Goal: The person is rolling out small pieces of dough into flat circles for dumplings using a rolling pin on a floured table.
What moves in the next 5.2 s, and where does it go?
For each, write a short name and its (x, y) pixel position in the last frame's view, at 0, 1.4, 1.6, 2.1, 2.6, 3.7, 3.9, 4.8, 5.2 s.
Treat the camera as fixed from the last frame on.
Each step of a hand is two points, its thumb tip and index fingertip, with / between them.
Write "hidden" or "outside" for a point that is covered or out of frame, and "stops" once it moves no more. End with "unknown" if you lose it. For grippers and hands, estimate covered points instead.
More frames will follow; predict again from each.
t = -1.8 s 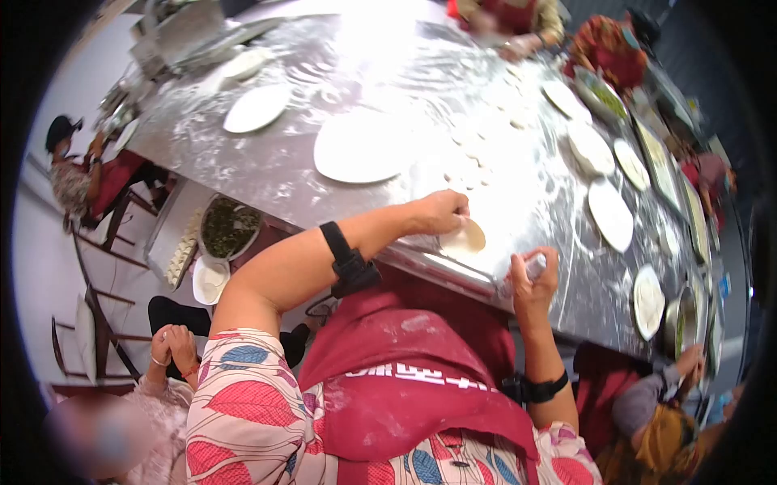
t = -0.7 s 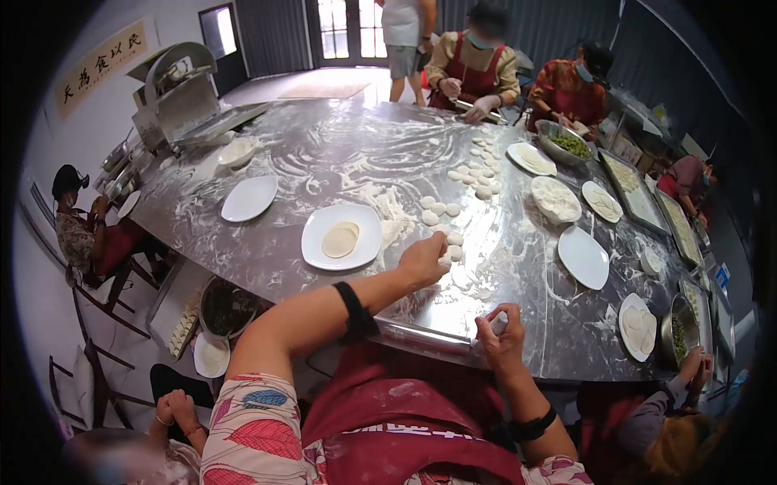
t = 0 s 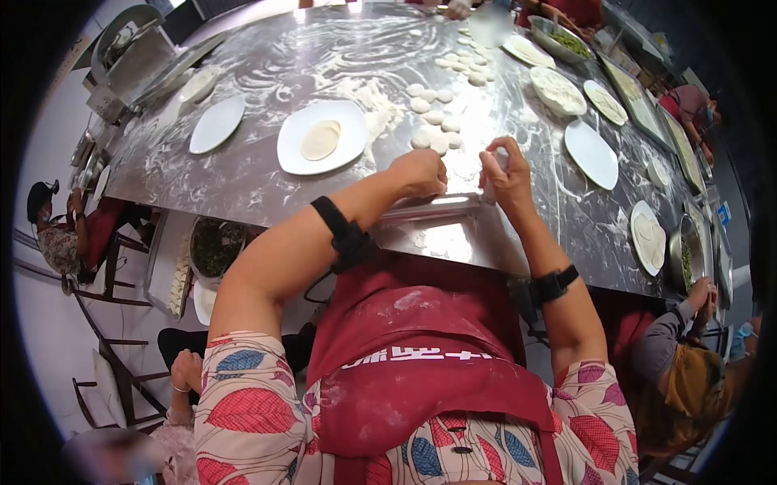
steel rolling pin with handle: (427, 207) (424, 235) (429, 204) (429, 203) (424, 209) (426, 236) (414, 235) (419, 236) (430, 237)
round dough piece: (435, 194) (449, 209) (447, 191) (450, 189) (448, 192) (442, 208) (413, 188) (322, 130) (322, 130)
round dough piece: hidden hidden hidden hidden hidden hidden hidden (421, 147) (441, 193)
left hand: (440, 193)/(439, 190) (435, 196)/(437, 199) (442, 189)/(437, 187) (442, 188)/(439, 185) (440, 188)/(439, 186) (432, 194)/(428, 192) (412, 175)/(407, 178) (428, 150)/(416, 134) (437, 195)/(442, 189)
right hand: (485, 158)/(491, 156) (496, 196)/(506, 191) (480, 152)/(493, 147) (480, 150)/(493, 146) (485, 159)/(498, 157) (496, 198)/(508, 195) (497, 203)/(509, 200) stops

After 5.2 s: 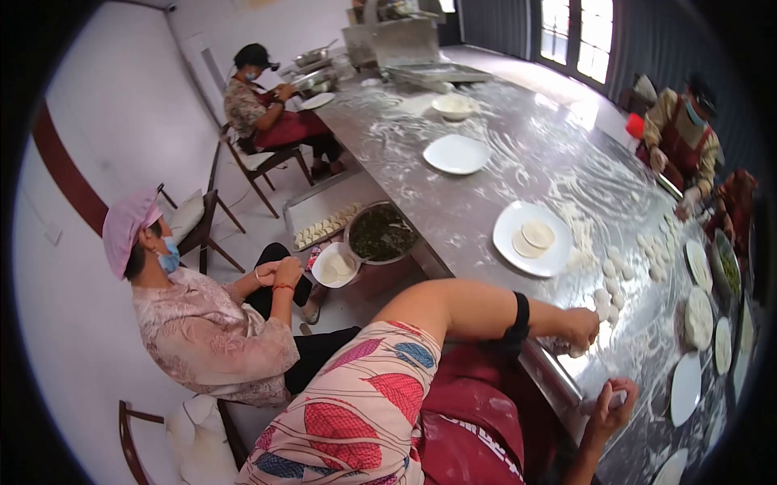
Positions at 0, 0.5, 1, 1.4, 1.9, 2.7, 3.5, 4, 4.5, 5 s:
steel rolling pin with handle: (552, 376) (556, 377) (561, 371) (562, 365) (569, 354) (557, 364) (551, 371) (556, 374) (551, 373) (547, 361)
round dough piece: (579, 349) (567, 358) (580, 355) (578, 364) (587, 352) (579, 361) (579, 359) (577, 362) (576, 358) (553, 248)
left hand: (577, 349)/(582, 347) (567, 347)/(570, 346) (575, 353)/(574, 346) (575, 356)/(575, 351) (584, 345)/(582, 342) (573, 353)/(571, 353) (576, 348)/(577, 344) (576, 352)/(579, 347) (573, 355)/(576, 346) (574, 241)/(573, 234)
right hand: (611, 387)/(615, 388) (618, 374)/(622, 377) (621, 361)/(627, 362) (618, 369)/(627, 371) (626, 341)/(636, 344) (619, 366)/(627, 370) (609, 382)/(617, 386) stops

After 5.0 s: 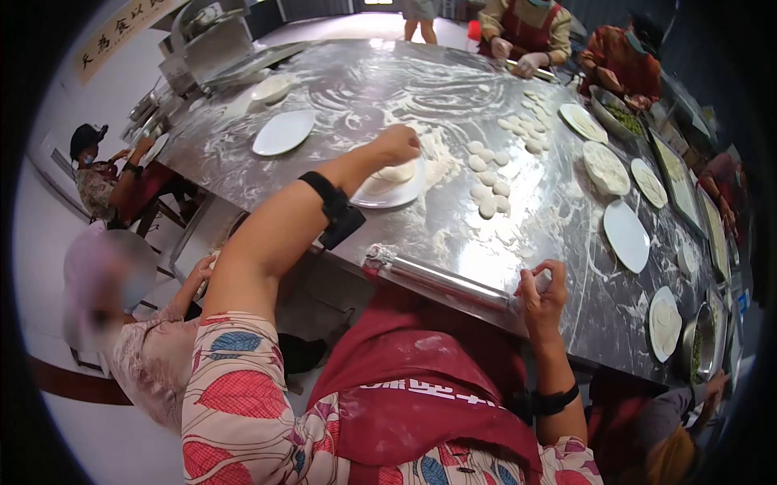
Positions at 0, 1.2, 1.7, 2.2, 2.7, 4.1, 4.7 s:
steel rolling pin with handle: (443, 280) (470, 269) (472, 265) (464, 264) (459, 275) (457, 288) (463, 267)
left hand: (418, 155)/(416, 148) (478, 254)/(480, 250) (481, 250)/(480, 247) (479, 250)/(479, 248) (475, 256)/(476, 250) (473, 253)/(473, 251) (483, 248)/(483, 247)
right hand: (526, 271)/(537, 271) (525, 235)/(537, 232) (523, 228)/(536, 226) (524, 229)/(536, 227) (525, 254)/(540, 252) (523, 273)/(537, 272) (523, 228)/(538, 225)

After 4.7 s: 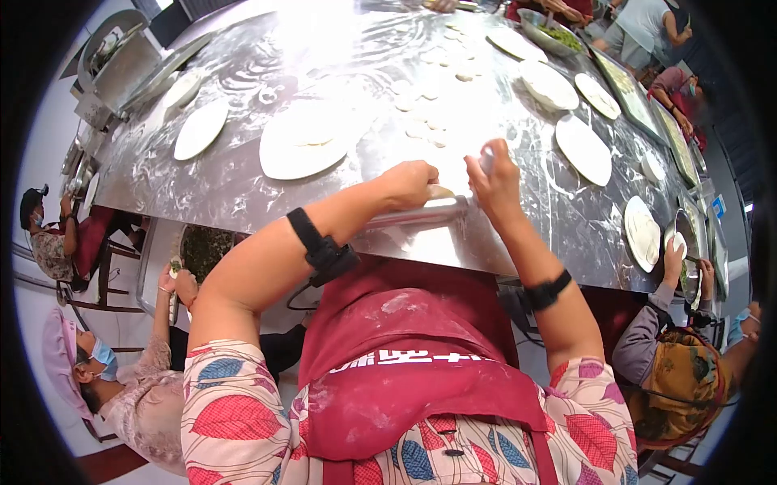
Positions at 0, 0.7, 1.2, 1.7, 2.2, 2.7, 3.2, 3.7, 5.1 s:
steel rolling pin with handle: (413, 215) (416, 227) (393, 239) (409, 243) (407, 240) (415, 216) (412, 236) (411, 234) (416, 220)
round dough piece: (437, 195) (433, 202) (292, 142) stops
round dough piece: hidden hidden hidden (422, 131) (428, 206) (426, 200) (430, 208) (438, 212) (439, 200)
left hand: (430, 190)/(430, 189) (428, 201)/(427, 195) (317, 116)/(312, 107) (428, 126)/(416, 116) (436, 200)/(432, 205) (428, 194)/(426, 190) (420, 193)/(425, 189) (420, 203)/(420, 202) (432, 199)/(430, 197)
right hand: (469, 159)/(484, 152) (480, 184)/(493, 179) (481, 214)/(496, 212) (480, 221)/(497, 217) (477, 207)/(492, 205) (475, 150)/(480, 168) (479, 191)/(489, 202) (478, 191)/(489, 201) (473, 164)/(486, 174)

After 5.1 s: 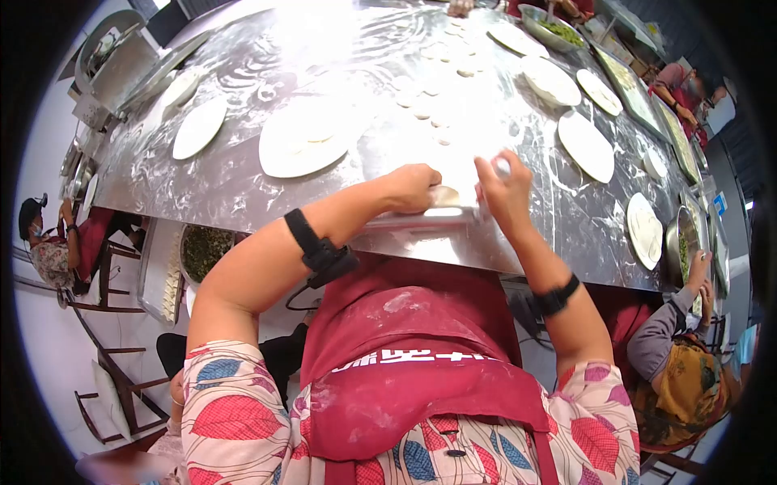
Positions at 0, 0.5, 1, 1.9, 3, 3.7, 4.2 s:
steel rolling pin with handle: (419, 218) (416, 209) (390, 237) (402, 234) (419, 247) (406, 244) (407, 244)
round dough piece: (442, 198) (438, 208) (390, 162) (301, 138) stops
round dough piece: hidden hidden hidden (427, 127) (459, 180) (446, 144) (421, 190)
left hand: (434, 196)/(432, 195) (429, 189)/(429, 186) (388, 161)/(379, 157) (433, 128)/(427, 119) (459, 184)/(461, 169) (451, 144)/(450, 145) (427, 186)/(427, 183)
right hand: (477, 161)/(490, 171) (471, 145)/(479, 153) (483, 198)/(494, 210) (484, 204)/(495, 214) (485, 211)/(496, 222) stops

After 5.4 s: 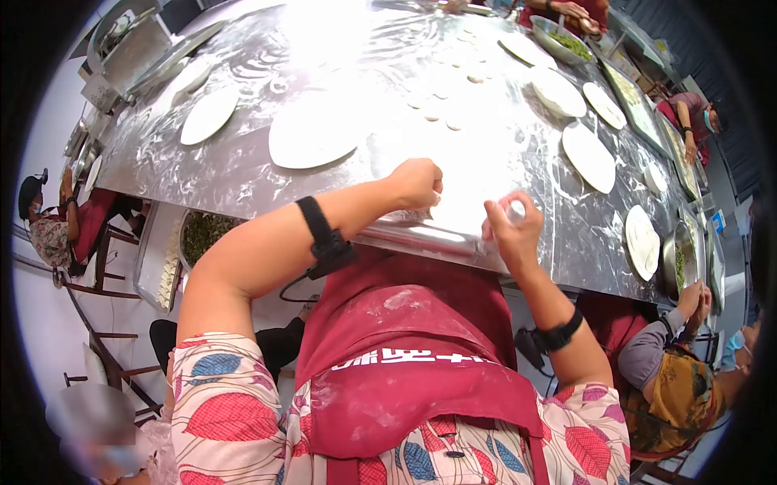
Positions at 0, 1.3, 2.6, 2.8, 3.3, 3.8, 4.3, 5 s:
steel rolling pin with handle: (419, 235) (419, 221) (417, 209) (411, 240) (400, 234) (415, 224) stops
round dough piece: (435, 206) (442, 200) (434, 208) (437, 211) (325, 132) hidden hidden hidden
round dough piece: hidden hidden hidden hidden (413, 79) (427, 85) (419, 103) (398, 95)
left hand: (434, 199)/(434, 196) (439, 195)/(435, 193) (442, 195)/(432, 189) (433, 199)/(432, 194) (365, 112)/(363, 97) (417, 111)/(425, 82) (415, 116)/(413, 101) (394, 104)/(393, 91)
right hand: (487, 200)/(499, 211) (484, 181)/(497, 189) (478, 154)/(489, 159) (488, 210)/(498, 216) (487, 215)/(498, 223) (482, 228)/(498, 227) stops

